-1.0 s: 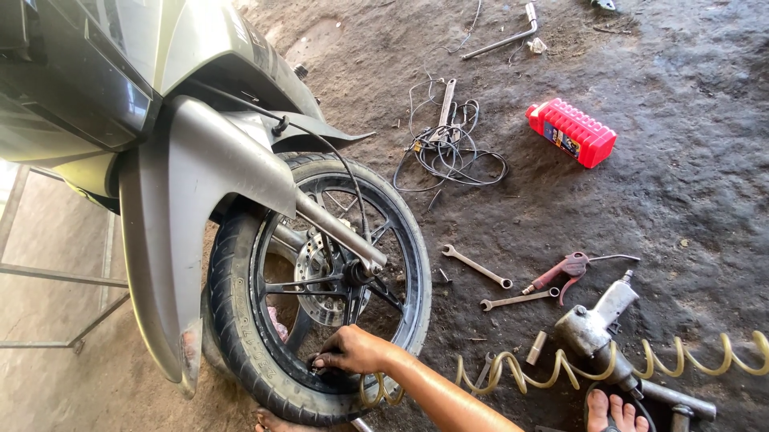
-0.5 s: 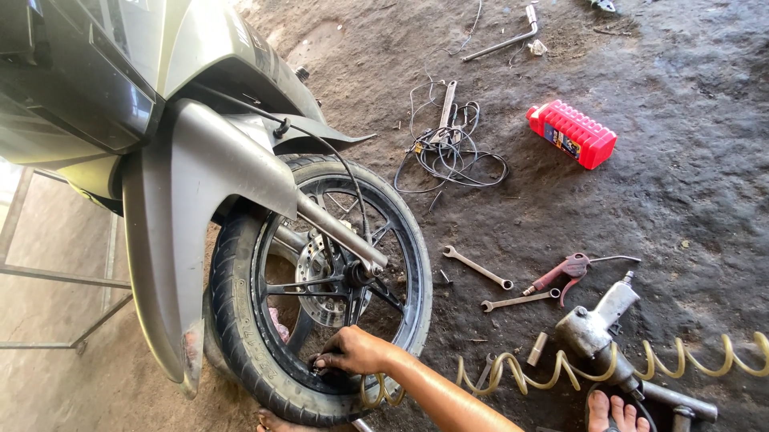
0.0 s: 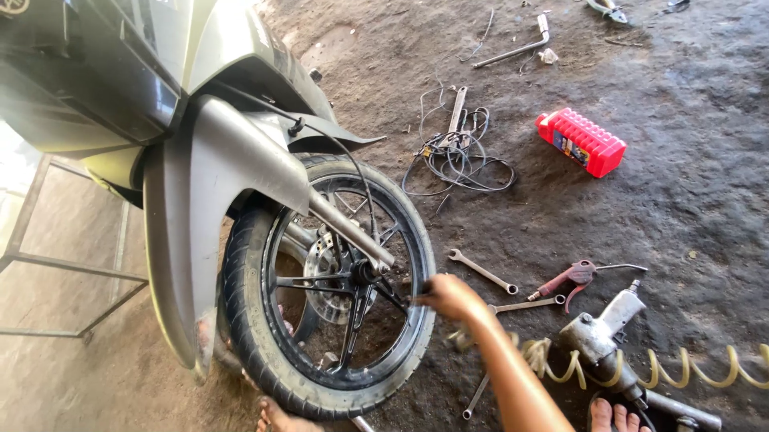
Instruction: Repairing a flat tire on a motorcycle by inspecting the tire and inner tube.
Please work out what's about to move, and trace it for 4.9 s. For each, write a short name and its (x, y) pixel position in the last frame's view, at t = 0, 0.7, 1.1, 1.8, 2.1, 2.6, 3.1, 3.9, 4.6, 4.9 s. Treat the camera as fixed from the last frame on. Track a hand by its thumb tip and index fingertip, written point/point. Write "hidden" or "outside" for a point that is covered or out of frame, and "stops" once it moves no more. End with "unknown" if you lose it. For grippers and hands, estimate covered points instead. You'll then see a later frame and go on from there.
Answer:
yellow coiled air hose with inflator chuck: (541, 358) (594, 377) (572, 361) (557, 351) stops
motorcycle front wheel with tire: (334, 286) (343, 291) (345, 296) (354, 291) (356, 292) (351, 295) (345, 296) (349, 291) (364, 307) (357, 319)
left hand: (256, 405)/(258, 412) (278, 377)/(274, 369) (278, 376)/(274, 372) (280, 371)/(268, 360) (287, 375)/(271, 366) (324, 406)/(296, 397) (307, 388)/(292, 387) (293, 394)/(292, 376) (360, 395)/(352, 359) (369, 405)/(362, 365)
right hand: (417, 304)/(423, 299) (507, 286)/(518, 275) (496, 292)/(503, 287) (487, 296)/(490, 291) (475, 292)/(478, 285) (451, 290)/(453, 283) (364, 354)/(360, 334) (323, 427)/(329, 358) (371, 406)/(366, 332) (386, 407)/(374, 340)

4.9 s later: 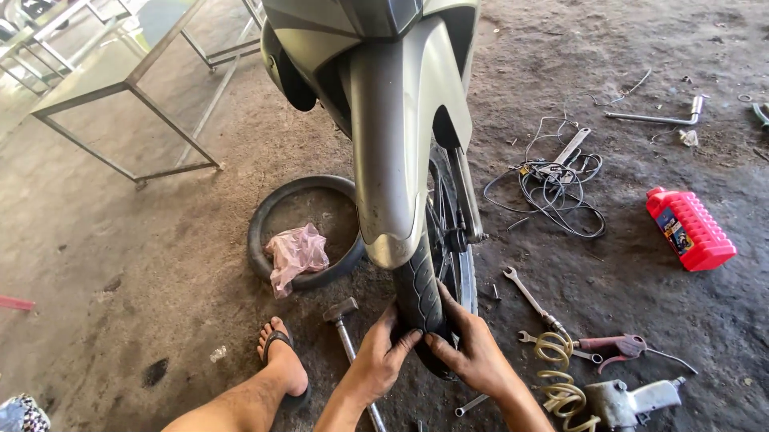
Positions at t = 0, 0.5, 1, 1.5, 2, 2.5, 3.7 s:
motorcycle front wheel with tire: (435, 254) (424, 256) (417, 244) (407, 221) (403, 224) (403, 226) (399, 232)
left hand: (419, 329)/(417, 296) (408, 330)/(405, 304) (380, 321)/(385, 296) (336, 268)/(321, 256) (327, 266)/(310, 252) (332, 270)/(313, 260) (335, 266)/(308, 257)
right hand: (428, 338)/(434, 281) (422, 341)/(430, 283) (384, 333)/(405, 275) (362, 336)/(372, 283) (376, 356)/(379, 303) (375, 355)/(380, 304) (401, 347)/(395, 313)

